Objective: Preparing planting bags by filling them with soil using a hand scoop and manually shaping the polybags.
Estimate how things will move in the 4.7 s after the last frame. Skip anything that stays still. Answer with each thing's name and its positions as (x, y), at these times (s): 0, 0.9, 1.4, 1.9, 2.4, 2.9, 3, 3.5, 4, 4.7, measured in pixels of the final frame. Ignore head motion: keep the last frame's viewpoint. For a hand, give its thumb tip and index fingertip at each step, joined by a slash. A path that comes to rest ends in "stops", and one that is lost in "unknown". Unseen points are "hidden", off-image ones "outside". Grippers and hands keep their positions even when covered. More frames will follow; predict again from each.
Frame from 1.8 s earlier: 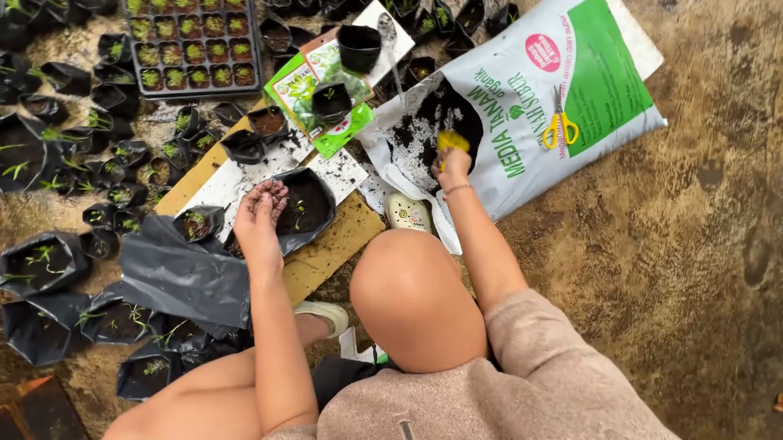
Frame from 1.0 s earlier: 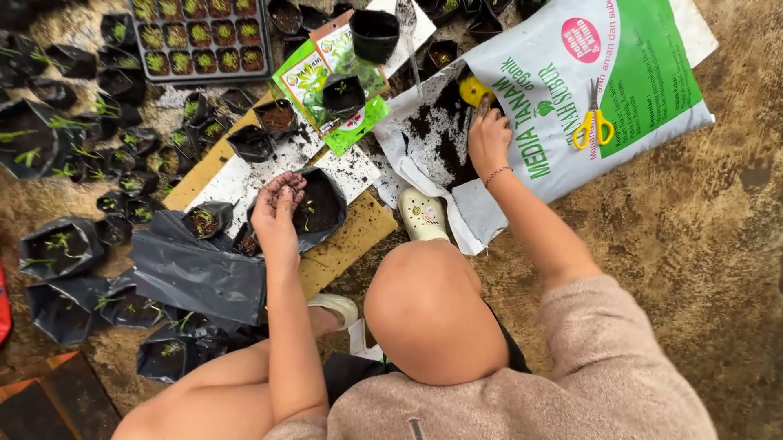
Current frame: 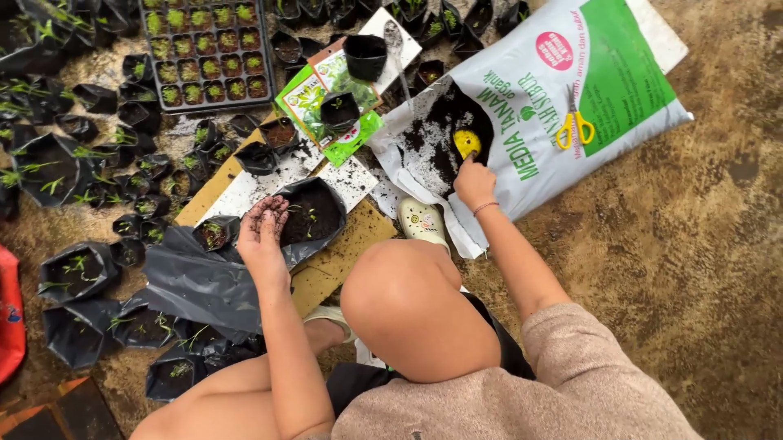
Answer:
yellow plastic scoop: (467, 144) (453, 158) (451, 119) (458, 142) (388, 150) (301, 216) (292, 218) (269, 231) (283, 197) (438, 146)
left hand: (268, 215)/(266, 202) (272, 211)/(270, 198) (267, 208)/(266, 195) (253, 227)/(251, 215) (255, 243)/(256, 235) (263, 250)/(261, 248) (257, 255)/(259, 247) (257, 253)/(255, 239) (293, 250)/(290, 228) (296, 243)/(304, 222)
right hand: (468, 172)/(474, 155) (453, 173)/(448, 171) (451, 127)/(449, 126) (462, 168)/(459, 157) (433, 171)/(414, 152) (331, 212)/(321, 204) (320, 217)/(312, 206) (310, 221)/(311, 221) (327, 192)/(310, 185) (458, 164)/(455, 158)

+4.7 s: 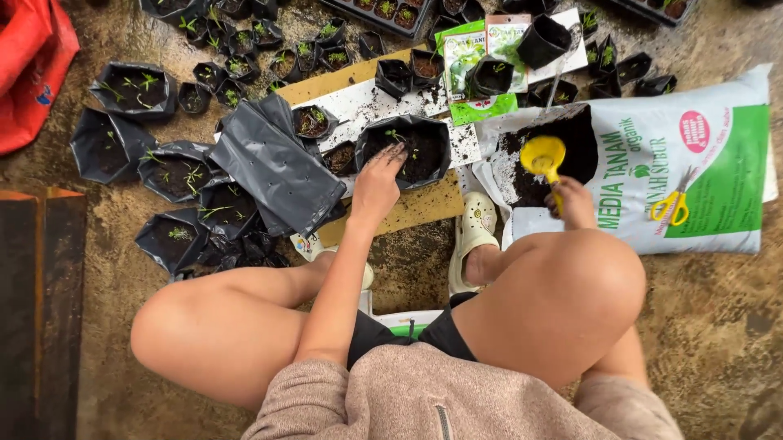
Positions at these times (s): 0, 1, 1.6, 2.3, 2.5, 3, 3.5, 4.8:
yellow plastic scoop: (544, 159) (561, 169) (586, 136) (527, 124) (469, 135) (446, 137) (562, 167) (529, 171)
left hand: (387, 172)/(404, 157) (388, 153)/(401, 141) (392, 151)/(392, 142) (393, 161)/(395, 154) (388, 159)/(388, 150) (388, 163)/(390, 153) (387, 174)/(410, 161) (404, 175)/(403, 154)
right hand: (554, 184)/(552, 177) (558, 183)/(550, 179) (582, 149)/(576, 142) (543, 166)/(538, 150) (500, 172)/(492, 155) (481, 172)/(483, 173) (562, 177)/(558, 178) (428, 166)/(423, 150)

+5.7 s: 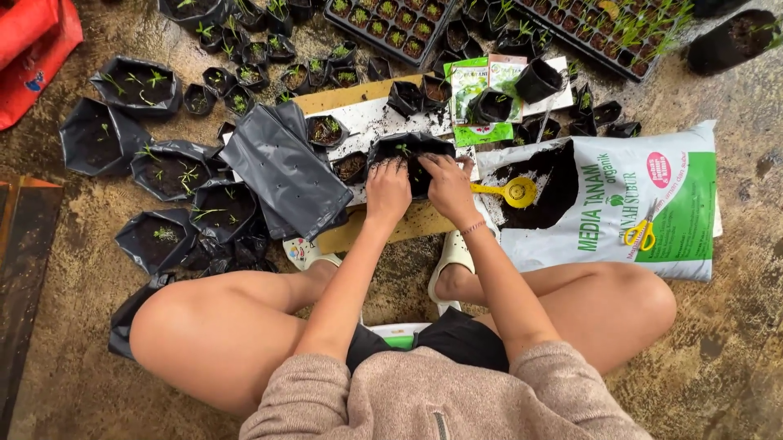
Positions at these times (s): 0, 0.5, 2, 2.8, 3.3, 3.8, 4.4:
left hand: (405, 176)/(403, 168) (396, 175)/(401, 157) (399, 165)/(404, 157) (392, 163)/(383, 143) (392, 165)/(379, 142) (390, 170)/(395, 155) (399, 181)/(417, 167)
right hand: (438, 175)/(418, 160) (436, 163)/(414, 148) (442, 156)/(417, 147) (437, 163)/(414, 149) (438, 161)/(412, 149) (452, 170)/(431, 161) (441, 177)/(428, 162)

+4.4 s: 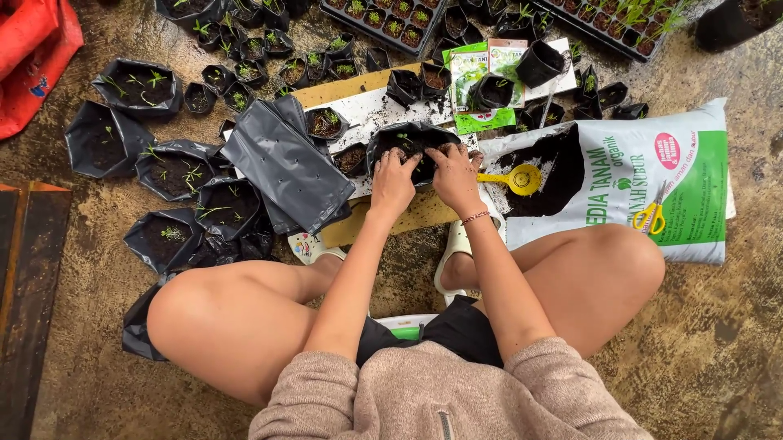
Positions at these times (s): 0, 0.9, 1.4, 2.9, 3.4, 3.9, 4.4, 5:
left hand: (400, 173)/(418, 158) (394, 177)/(396, 160) (404, 187)/(409, 178) (399, 188)/(408, 171) (403, 193)/(413, 177) (400, 161)/(399, 152) (390, 138)/(392, 136) (409, 134)/(398, 136)
right hand: (442, 168)/(428, 153) (447, 165)/(437, 156) (439, 181)/(422, 176) (455, 179)/(432, 172) (454, 187)/(437, 177) (439, 167)/(435, 162) (440, 161)/(428, 151) (436, 152)/(425, 142)

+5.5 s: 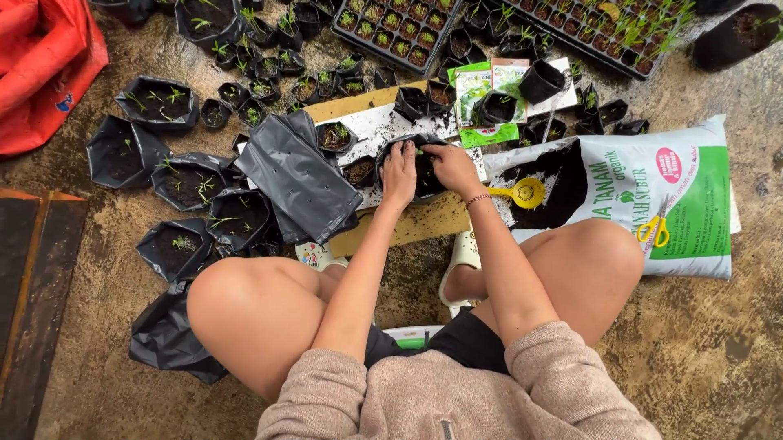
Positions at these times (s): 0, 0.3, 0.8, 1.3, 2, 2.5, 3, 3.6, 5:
left hand: (411, 143)/(401, 143) (418, 146)/(404, 145) (399, 145)/(396, 146) (408, 143)/(404, 143) (398, 136)/(402, 139) (347, 158)/(351, 155) (368, 162)/(373, 160) (387, 181)/(383, 207) (382, 135)/(421, 142)
right hand: (435, 159)/(419, 149) (438, 160)/(420, 150) (444, 161)/(430, 159) (440, 159)/(424, 151) (450, 160)/(437, 150) (500, 159)/(497, 149) (592, 181)/(588, 164) (578, 176)/(578, 168) (452, 201)/(430, 157)

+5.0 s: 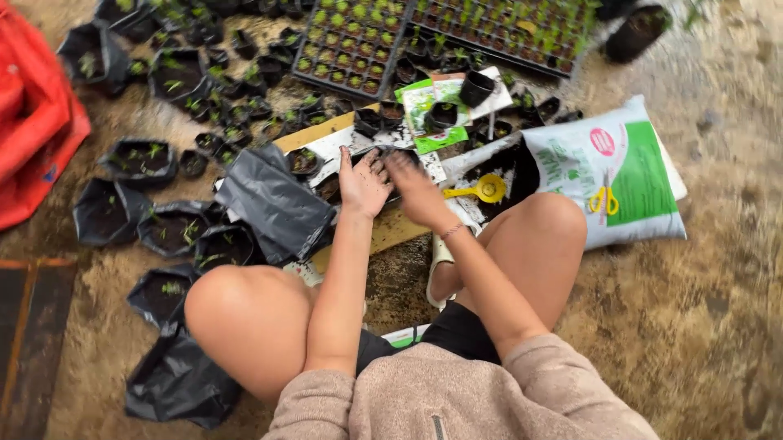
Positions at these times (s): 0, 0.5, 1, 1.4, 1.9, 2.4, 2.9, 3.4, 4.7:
left hand: (341, 147)/(378, 149) (522, 106)/(528, 131) (527, 137)/(519, 153) (520, 131)/(533, 145) (523, 153)/(522, 163) (530, 170)/(522, 165) (565, 175)/(575, 153) (601, 126)/(606, 107) (323, 142)/(323, 157)
right hand: (413, 196)/(386, 160) (559, 111)/(573, 92) (528, 132)/(539, 120) (532, 152)/(539, 142) (519, 162)/(523, 153) (625, 150)/(608, 137) (602, 140)/(550, 133) (575, 190)/(589, 176) (547, 116)/(545, 88)

